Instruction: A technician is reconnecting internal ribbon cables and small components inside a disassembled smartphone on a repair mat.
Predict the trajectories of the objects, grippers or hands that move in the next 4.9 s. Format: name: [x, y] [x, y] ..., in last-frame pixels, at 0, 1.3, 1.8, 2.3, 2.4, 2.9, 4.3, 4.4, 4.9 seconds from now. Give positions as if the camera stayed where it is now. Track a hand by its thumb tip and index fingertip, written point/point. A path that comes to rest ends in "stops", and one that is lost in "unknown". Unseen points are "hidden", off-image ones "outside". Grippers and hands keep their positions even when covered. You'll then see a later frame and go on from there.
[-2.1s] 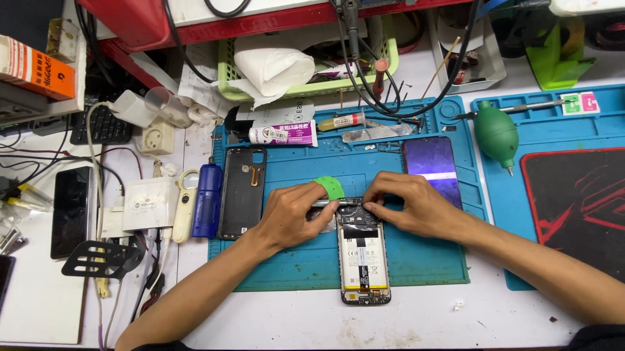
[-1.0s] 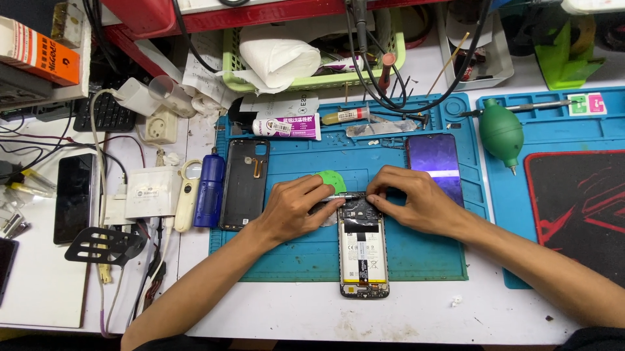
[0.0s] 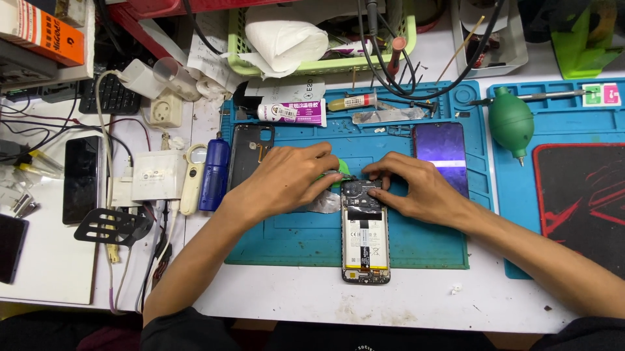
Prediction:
silver precision screwdriver: [338, 175] hidden hidden hidden hidden hidden [351, 185] stops
left hand: [338, 176]/[337, 173] [364, 173]/[360, 165] [367, 178]/[367, 173] [369, 176]/[363, 174] [368, 175]/[364, 173] [347, 173]/[347, 166] [344, 184]/[336, 188] stops
right hand: [375, 190]/[368, 176] [375, 191]/[375, 189] [368, 195]/[375, 190] [367, 196]/[377, 189] [368, 195]/[377, 189] [374, 189]/[371, 184] stops

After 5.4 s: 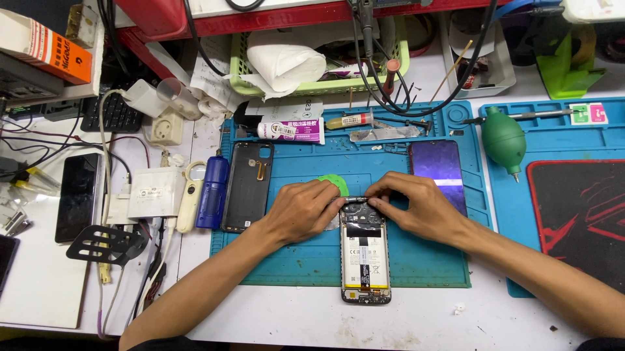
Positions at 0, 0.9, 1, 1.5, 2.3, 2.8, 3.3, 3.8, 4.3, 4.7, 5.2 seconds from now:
silver precision screwdriver: [349, 199] [347, 198] [347, 199] [347, 197] [339, 197] [326, 187] [329, 186] [326, 188] [327, 189] [327, 190] [330, 196]
left hand: [342, 199]/[335, 201] [338, 195]/[330, 201] [339, 195]/[330, 201] [339, 195]/[331, 200] [342, 201]/[340, 192] [341, 188]/[333, 180] [334, 181]/[336, 182] [332, 184]/[335, 183] [332, 187]/[334, 186] [333, 188]/[335, 186] [345, 193]/[342, 196]

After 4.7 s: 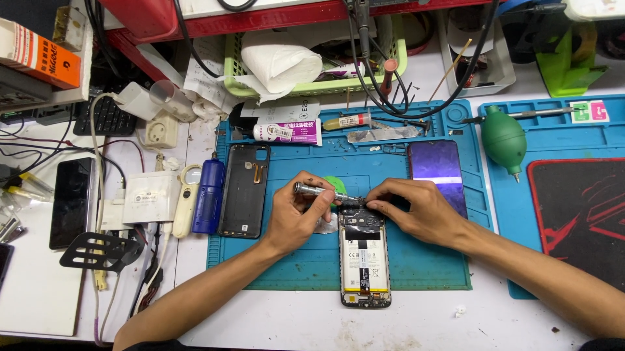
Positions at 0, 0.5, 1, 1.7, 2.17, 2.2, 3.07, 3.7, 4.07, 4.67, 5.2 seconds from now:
silver precision screwdriver: [324, 193] [327, 199] [330, 197] [339, 196] [348, 197] [348, 197] [347, 204] hidden hidden hidden hidden
left hand: [331, 190]/[333, 189] [343, 197]/[340, 200] [352, 202]/[350, 204] [352, 208]/[359, 201] [335, 202]/[349, 194] [335, 201]/[348, 193] [336, 207]/[339, 210] [325, 203]/[323, 206] [324, 200]/[322, 204] [334, 185]/[340, 179] [347, 189]/[353, 185]
right hand: [371, 201]/[365, 201] [374, 203]/[367, 203] [373, 207]/[366, 205] [375, 204]/[368, 201] [379, 197]/[370, 196] [380, 197]/[370, 195] [376, 201]/[372, 199] [367, 219]/[359, 195] stops

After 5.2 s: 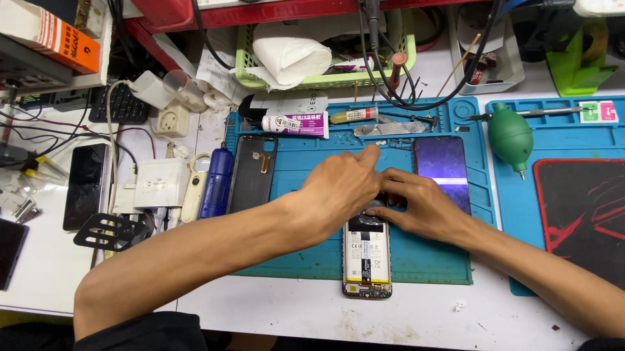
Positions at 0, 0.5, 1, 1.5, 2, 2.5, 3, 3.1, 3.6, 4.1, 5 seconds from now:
silver precision screwdriver: hidden hidden hidden [359, 192] [352, 199] [348, 195] [345, 194] [346, 194] [347, 193] [348, 195] [354, 203]
left hand: [351, 180]/[357, 176] [349, 185]/[346, 179] [321, 183]/[331, 181] [352, 188]/[346, 190] [346, 194]/[341, 192] [346, 194]/[340, 189] [343, 191]/[333, 191] [343, 192]/[333, 191] [344, 193]/[334, 192] [345, 193]/[333, 192] [345, 195]/[335, 198]
right hand: [371, 209]/[371, 197] [371, 227]/[369, 196] [386, 312]/[368, 202] [376, 202]/[368, 185] [376, 204]/[371, 192] [379, 199]/[374, 195] [380, 198]/[375, 193] [380, 199]/[375, 193] [378, 199]/[372, 193] [378, 199]/[372, 194] [377, 204]/[373, 200]

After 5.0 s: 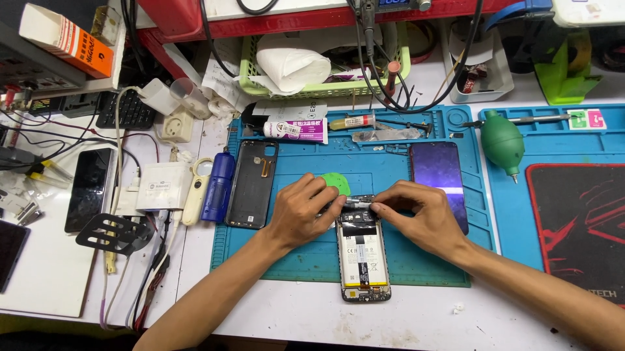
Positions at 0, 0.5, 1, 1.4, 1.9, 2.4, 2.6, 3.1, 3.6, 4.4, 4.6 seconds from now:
left hand: [345, 196]/[335, 199] [348, 198]/[339, 200] [357, 194]/[347, 202] [347, 186]/[347, 197] [349, 183]/[356, 191] [363, 192]/[373, 184] [362, 195]/[368, 181] [364, 194]/[370, 180] [363, 194]/[366, 183] [352, 186]/[362, 182] [362, 187]/[359, 181]
right hand: [376, 205]/[371, 202] [377, 207]/[373, 203] [375, 210]/[371, 204] [376, 215]/[367, 195] [378, 215]/[372, 186] [376, 213]/[373, 187] [377, 214]/[374, 184] [376, 213]/[375, 186] [375, 213]/[375, 187] [378, 213]/[372, 189] [378, 208]/[371, 193]

